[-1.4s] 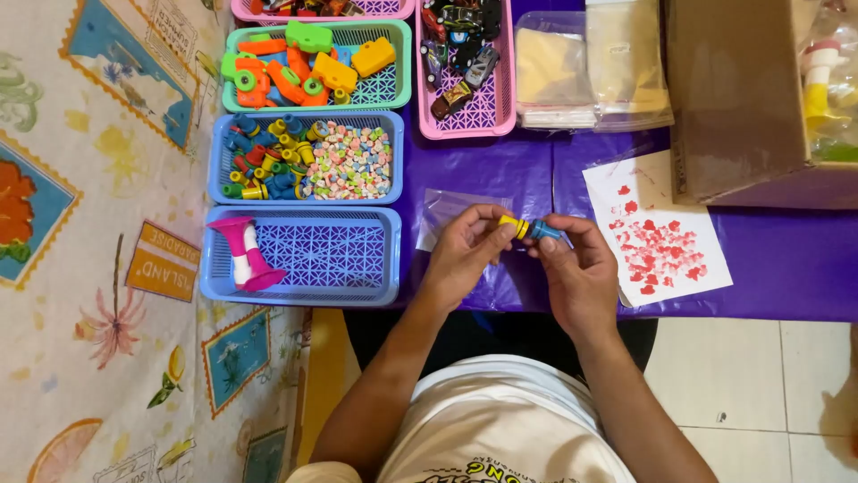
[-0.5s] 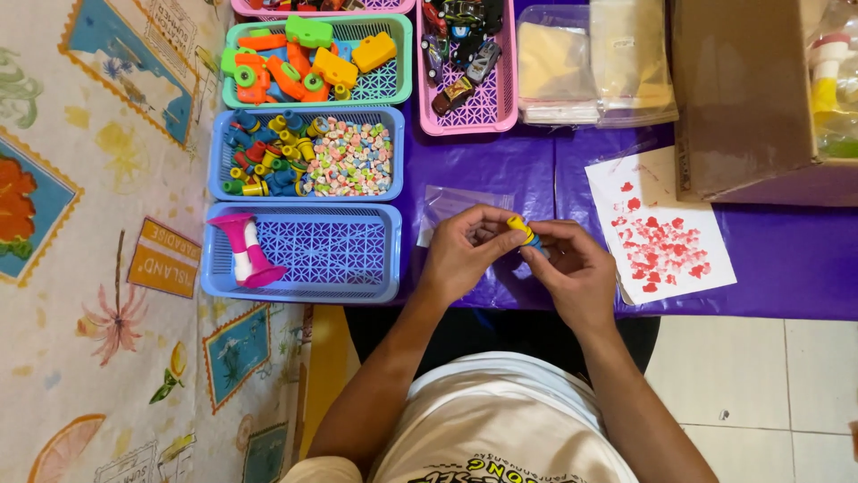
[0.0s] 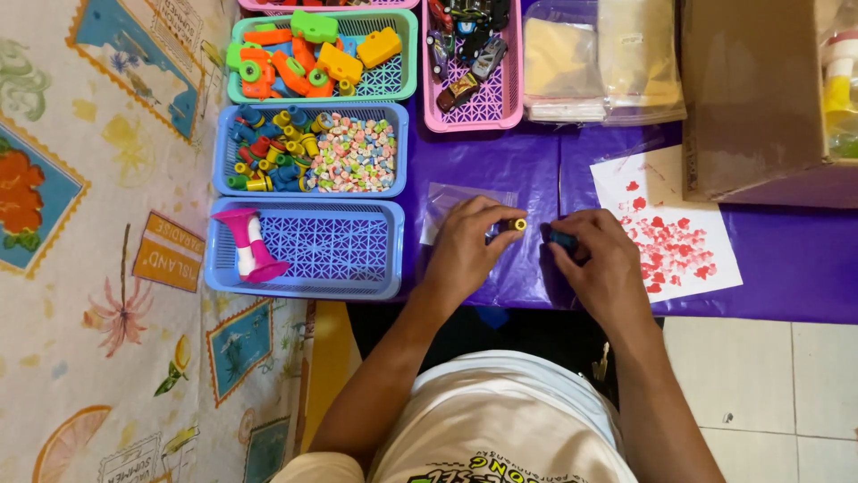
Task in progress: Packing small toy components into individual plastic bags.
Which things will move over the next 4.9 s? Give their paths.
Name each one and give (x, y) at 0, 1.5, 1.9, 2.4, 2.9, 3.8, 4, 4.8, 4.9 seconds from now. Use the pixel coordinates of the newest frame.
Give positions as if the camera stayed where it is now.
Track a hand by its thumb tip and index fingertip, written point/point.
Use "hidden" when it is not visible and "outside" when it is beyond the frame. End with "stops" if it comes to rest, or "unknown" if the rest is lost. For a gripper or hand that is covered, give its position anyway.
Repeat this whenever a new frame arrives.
yellow toy stamp: (517, 225) (527, 227) (522, 225) (524, 223) (508, 220) (504, 216) (499, 218) (499, 211) (497, 210)
blue toy stamp: (562, 240) (565, 239) (565, 239) (564, 238) (564, 237) (539, 233) (524, 235) (505, 229) (503, 227)
small clear plastic bag: (456, 207) (489, 210) (502, 212) (513, 223) (513, 231) (506, 226) (500, 225) (502, 216) (500, 214)
left hand: (520, 235)/(525, 214) (500, 227)/(502, 213) (512, 232)/(514, 220) (521, 239)/(523, 226) (509, 232)/(507, 213) (498, 225)/(504, 212) (500, 229)/(504, 212) stops
right hand: (551, 244)/(554, 225) (535, 234)/(538, 215) (524, 232)/(532, 215) (525, 230)/(532, 214) (573, 250)/(577, 216) (548, 243)/(555, 223) (535, 242)/(537, 224) (515, 239)/(508, 234) (521, 235)/(507, 232)

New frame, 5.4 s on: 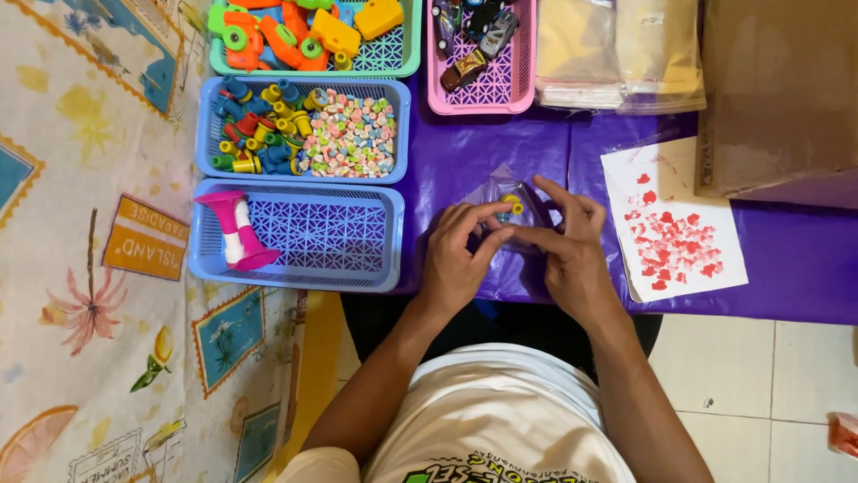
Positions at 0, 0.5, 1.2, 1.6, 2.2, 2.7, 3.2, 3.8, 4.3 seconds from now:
yellow toy stamp: (512, 205) (510, 214) (524, 239) (520, 241) (520, 240) (519, 246) (517, 245) (511, 258) (503, 276)
blue toy stamp: (504, 216) (510, 230) (546, 247) (555, 243) (547, 239) (544, 243) (538, 242) (535, 258) (527, 271)
small clear plastic bag: (509, 204) (515, 219) (548, 234) (539, 241) (538, 236) (534, 239) (530, 237) (529, 244) (521, 254)
left hand: (516, 229)/(511, 205) (525, 240)/(514, 181) (533, 250)/(531, 219) (542, 249)/(537, 219) (528, 232)/(529, 209) (520, 227)/(526, 213) (516, 229)/(516, 206) (509, 224)/(520, 212) (506, 233)/(507, 226)
right hand: (549, 224)/(510, 231) (559, 224)/(526, 228) (611, 237)/(645, 173) (584, 228)/(572, 224) (563, 236)/(563, 222) (562, 237)/(553, 223) (555, 241)/(562, 211) (562, 246)/(555, 250) (562, 258)/(558, 237)

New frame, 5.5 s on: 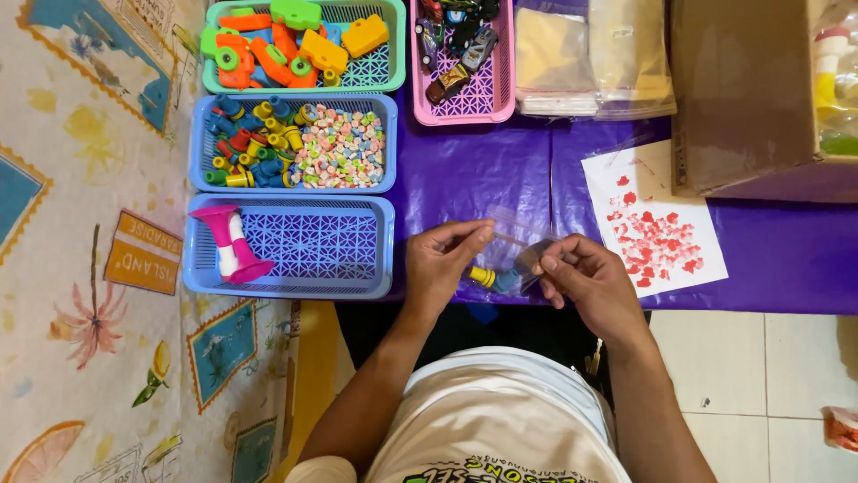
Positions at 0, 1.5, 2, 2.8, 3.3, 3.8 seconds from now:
blue toy stamp: (507, 280) hidden hidden (497, 266) stops
small clear plastic bag: (507, 259) (511, 266) (517, 263) (494, 245) (497, 242) (491, 236)
left hand: (490, 230)/(490, 220) (514, 255)/(520, 244) (518, 258)/(519, 245) (475, 217)/(476, 209) stops
right hand: (547, 262)/(544, 260) (525, 240)/(521, 243) (536, 247)/(539, 251) (603, 229)/(605, 236) (638, 161)/(644, 160) (650, 146)/(643, 127)

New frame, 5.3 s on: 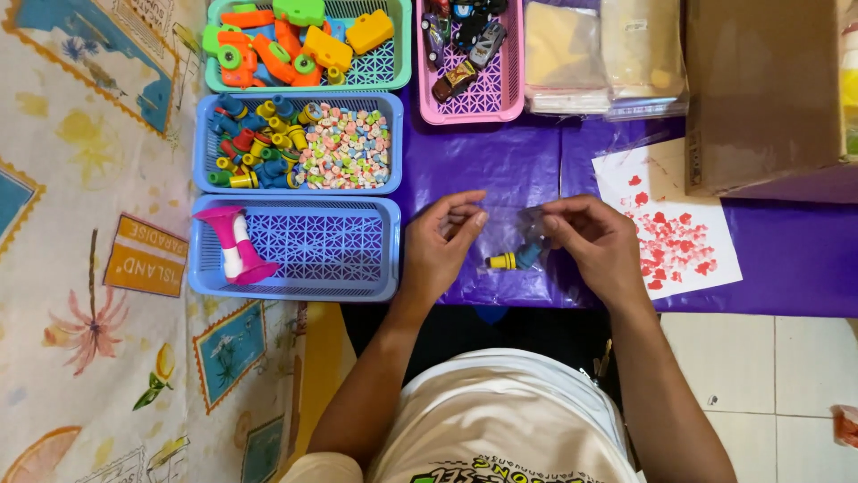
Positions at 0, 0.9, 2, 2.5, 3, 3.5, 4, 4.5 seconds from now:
left hand: (483, 216)/(481, 194) (495, 206)/(498, 194) (488, 205)/(501, 198) (500, 211)/(499, 199) (501, 214)/(501, 198) (502, 216)/(500, 200) (524, 229)/(517, 184) (526, 234)/(511, 177)
right hand: (546, 221)/(545, 205) (559, 211)/(560, 201) (564, 213)/(557, 205) (565, 212)/(553, 206) (574, 207)/(554, 204) (557, 216)/(558, 193) (551, 231)/(567, 179) (550, 240)/(556, 213)

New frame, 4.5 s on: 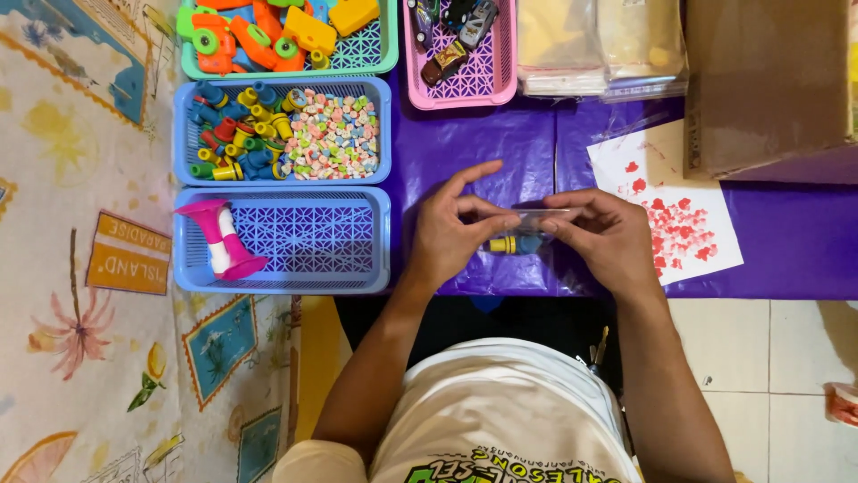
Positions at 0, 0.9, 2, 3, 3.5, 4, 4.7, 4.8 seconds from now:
yellow toy stamp: (503, 244) (509, 258) (506, 245) (509, 260) (513, 254) (512, 256) (503, 256) (503, 256)
blue toy stamp: (528, 243) (536, 259) (532, 243) (539, 261) (541, 256) (537, 260) (529, 258) (528, 259)
left hand: (520, 223)/(503, 164) (519, 226)/(506, 183) (528, 243)/(520, 176) (518, 236)/(513, 190) (513, 232)/(504, 191) (505, 226)/(497, 184) (524, 236)/(515, 196) (521, 231)/(518, 212)
right hand: (544, 229)/(550, 200) (536, 234)/(542, 203) (540, 232)/(550, 190) (563, 234)/(572, 199) (538, 236)/(549, 208) (539, 235)/(549, 209) (539, 232)/(542, 214) (537, 231)/(538, 215)

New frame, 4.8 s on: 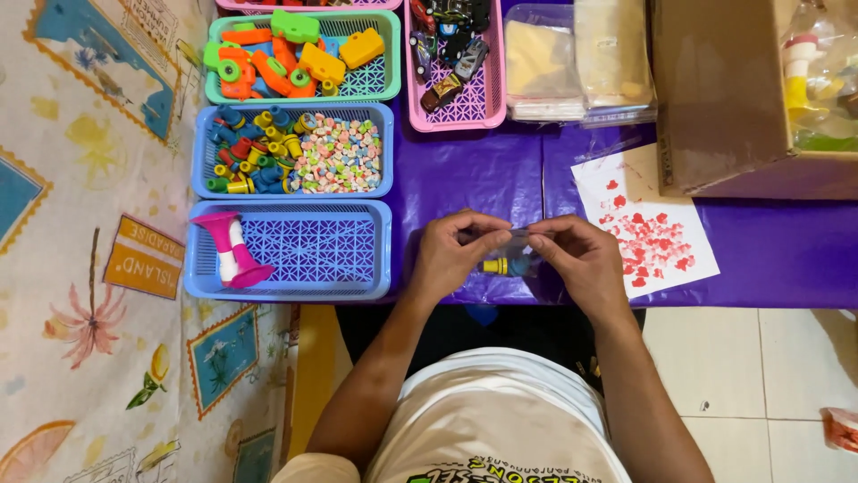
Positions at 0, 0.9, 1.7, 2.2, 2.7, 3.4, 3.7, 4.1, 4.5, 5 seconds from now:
yellow toy stamp: (496, 266) (493, 268) (480, 269) (692, 186) (818, 17) stops
blue toy stamp: (519, 266) (518, 266) (503, 263) (731, 195) (849, 15) stops
small clear plastic bag: (512, 255) (509, 256) (507, 255) (714, 175) (825, 13) stops
left hand: (511, 238)/(508, 222) (506, 234)/(504, 228) (505, 236)/(503, 230) (518, 239)/(515, 213) (519, 234)/(522, 215) (516, 248)/(519, 220) (511, 246)/(517, 220) (513, 245)/(517, 219) (517, 244)/(520, 218) (526, 76)/(532, 63)
right hand: (526, 238)/(527, 224) (531, 238)/(529, 231) (512, 286)/(517, 228) (751, 196)/(771, 183) outside (564, 118)/(543, 104) (556, 121)/(543, 113) (551, 122)/(547, 110) (542, 122)/(543, 107) (547, 102)/(542, 95)

